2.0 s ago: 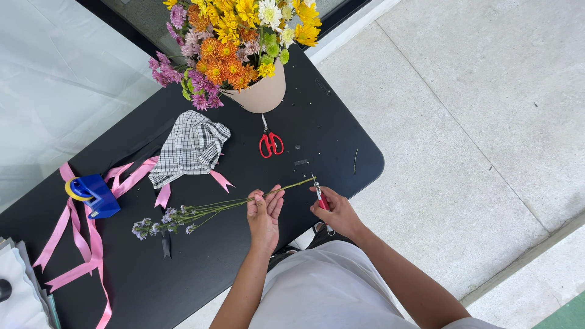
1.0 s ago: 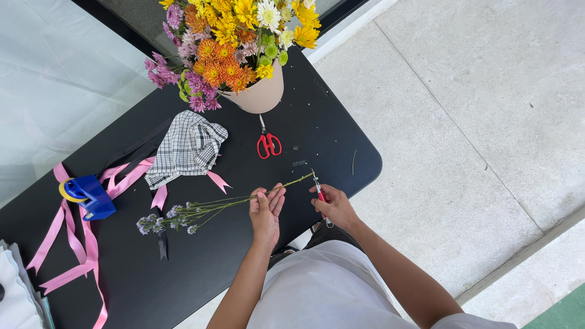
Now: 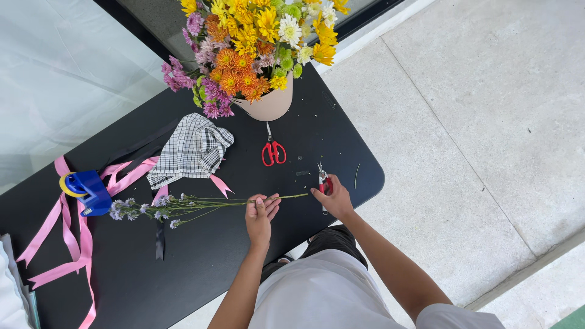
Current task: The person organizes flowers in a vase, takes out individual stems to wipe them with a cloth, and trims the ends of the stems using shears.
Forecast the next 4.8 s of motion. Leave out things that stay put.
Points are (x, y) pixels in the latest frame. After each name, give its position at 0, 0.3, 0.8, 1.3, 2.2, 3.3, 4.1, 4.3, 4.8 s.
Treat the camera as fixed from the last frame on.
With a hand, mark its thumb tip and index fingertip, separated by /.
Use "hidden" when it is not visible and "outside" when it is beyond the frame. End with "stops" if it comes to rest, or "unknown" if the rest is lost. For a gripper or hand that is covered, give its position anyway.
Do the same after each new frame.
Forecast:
small purple flower stem: (187, 205) (164, 225) (140, 255) (101, 245) (63, 270) (62, 266) (80, 251) stops
red-handled pruning shears: (324, 182) (303, 141) (288, 131) stops
left hand: (257, 197)/(265, 198) (247, 218)/(257, 219) (227, 247)/(239, 247) (170, 272)/(181, 268) (130, 286)/(134, 292) (130, 283)/(130, 280) (231, 253)/(235, 250) (232, 244)/(237, 242) (256, 158)/(259, 149)
right hand: (313, 191)/(321, 179) (298, 155)/(313, 137) (287, 137)/(299, 120) (305, 157)/(315, 139) (301, 223)/(306, 211) (290, 244)/(293, 232) (308, 238)/(313, 244) (302, 211)/(303, 213) (272, 110)/(272, 104)

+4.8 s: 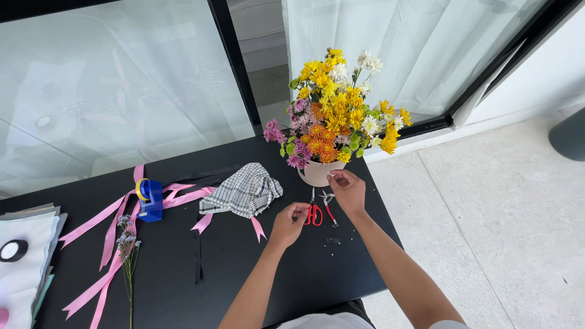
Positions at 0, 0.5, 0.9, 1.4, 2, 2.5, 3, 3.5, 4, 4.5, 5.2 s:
orange chrysanthemum stem: (320, 144) (320, 144) (324, 138) (321, 137) (333, 92) (331, 81) (341, 89) (364, 161) (394, 246) (444, 309) (483, 309)
left hand: (306, 213)/(309, 207) (306, 173)/(309, 160) (310, 175)/(310, 161) (315, 178)/(314, 163) (319, 168)/(318, 149) (329, 150)/(325, 142) (355, 191)/(360, 182) (417, 235)/(415, 234) (448, 314)/(436, 311) outside outside
right hand: (330, 179)/(331, 175) (322, 156)/(325, 166) (321, 156)/(327, 166) (325, 149)/(321, 149) (338, 111)/(339, 110) (342, 94)/(344, 92) (350, 106)/(351, 101) (430, 192)/(430, 182) outside outside outside

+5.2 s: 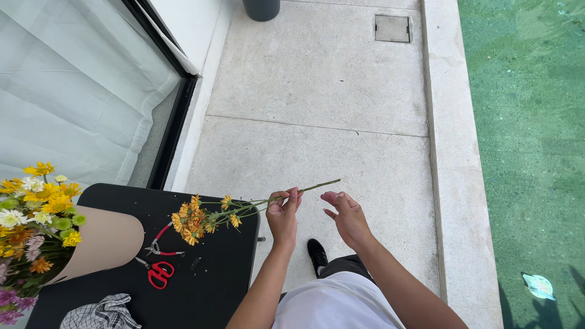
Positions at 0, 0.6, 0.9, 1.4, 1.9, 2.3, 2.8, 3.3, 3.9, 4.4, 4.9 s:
orange chrysanthemum stem: (229, 212) (217, 221) (169, 300) outside outside outside outside outside outside outside outside
black and white checkered cloth: (101, 314) (101, 314) (101, 314) (101, 314) (101, 314) outside outside outside outside outside outside
left hand: (294, 191)/(288, 196) (281, 196)/(276, 201) (236, 260)/(235, 264) outside outside outside outside outside outside outside outside
right hand: (335, 193)/(333, 195) (306, 211)/(318, 194) (296, 256)/(291, 246) (235, 281)/(234, 281) (129, 325)/(123, 310) (116, 314)/(120, 289) (115, 325)/(97, 321) outside outside outside outside

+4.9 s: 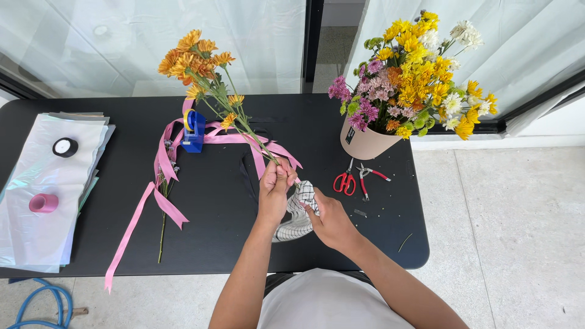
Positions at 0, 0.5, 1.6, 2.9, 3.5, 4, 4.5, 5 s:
orange chrysanthemum stem: (221, 102) (213, 103) (211, 129) (236, 120) (255, 110) (195, 118) (249, 104) (250, 111)
black and white checkered cloth: (298, 213) (336, 214) (338, 222) (335, 229) (317, 192) (321, 238) (320, 214) (316, 237)
left hand: (281, 164)/(292, 171) (266, 163)/(277, 171) (282, 171)/(292, 173) (296, 170)/(298, 164) (314, 172)/(309, 164) (260, 163)/(271, 165) (290, 168)/(297, 180) (288, 176)/(295, 188)
right hand: (305, 205)/(303, 191) (344, 205)/(340, 192) (342, 224)/(344, 227) (335, 226)/(335, 222) (318, 198)/(313, 186) (330, 226)/(327, 207) (314, 193)/(329, 187) (319, 220)/(314, 213)

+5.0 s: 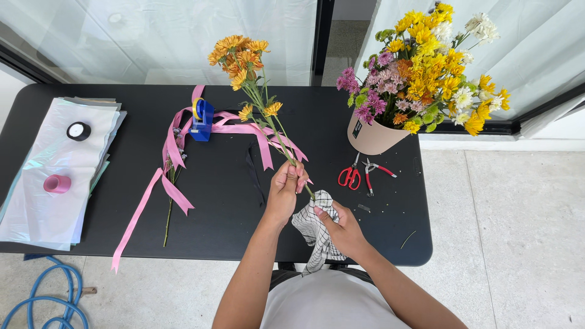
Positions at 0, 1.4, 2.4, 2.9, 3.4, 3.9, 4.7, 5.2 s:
orange chrysanthemum stem: (257, 97) (147, 129) (213, 157) (283, 133) (293, 143) (306, 159) (298, 157) (286, 170)
black and white checkered cloth: (318, 228) (316, 237) (306, 139) stops
left hand: (291, 164)/(298, 176) (205, 163)/(218, 164) (246, 186)/(257, 183) (295, 152)/(304, 147) (312, 152)/(321, 148) (309, 162)/(322, 159) (310, 167)/(321, 165) (320, 213)/(323, 217)
right hand: (321, 211)/(317, 204) (308, 218)/(305, 216) (292, 191)/(289, 180) (314, 194)/(312, 190) (346, 180)/(347, 176) (339, 196)/(340, 192) (349, 207)/(349, 203) (323, 228)/(320, 230)

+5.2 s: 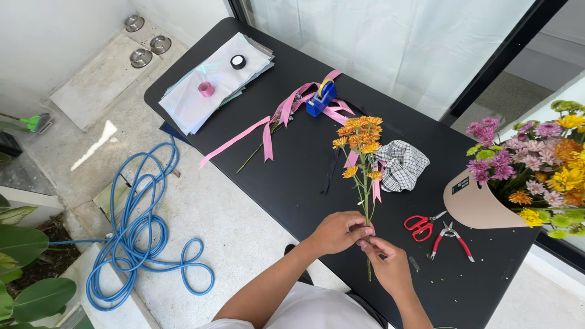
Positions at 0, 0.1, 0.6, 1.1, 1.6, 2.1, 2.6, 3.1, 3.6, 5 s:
small purple flower stem: (273, 130) (273, 130) (273, 130) (280, 129) (302, 126) (292, 104) (252, 88) (257, 93) (249, 84) (249, 86)
orange chrysanthemum stem: (364, 174) (360, 170) (307, 138) (290, 122) (303, 122) (313, 122) (264, 98) (251, 86) (255, 90) (256, 99)
left hand: (369, 228)/(368, 234) (359, 227)/(359, 232) (267, 163)/(270, 159) (256, 163)/(256, 161) (263, 165)/(269, 162) (249, 156)/(255, 152) (222, 130)/(227, 127) (233, 130)/(234, 126) (224, 127)/(227, 124) (252, 175)/(259, 179)
right hand: (362, 244)/(358, 244) (353, 242)/(353, 245) (292, 193)/(293, 191) (273, 174)/(274, 174) (284, 177)/(286, 176) (285, 179)/(286, 180) (248, 151)/(248, 151) (236, 126)/(238, 125) (235, 125)/(239, 124) unknown

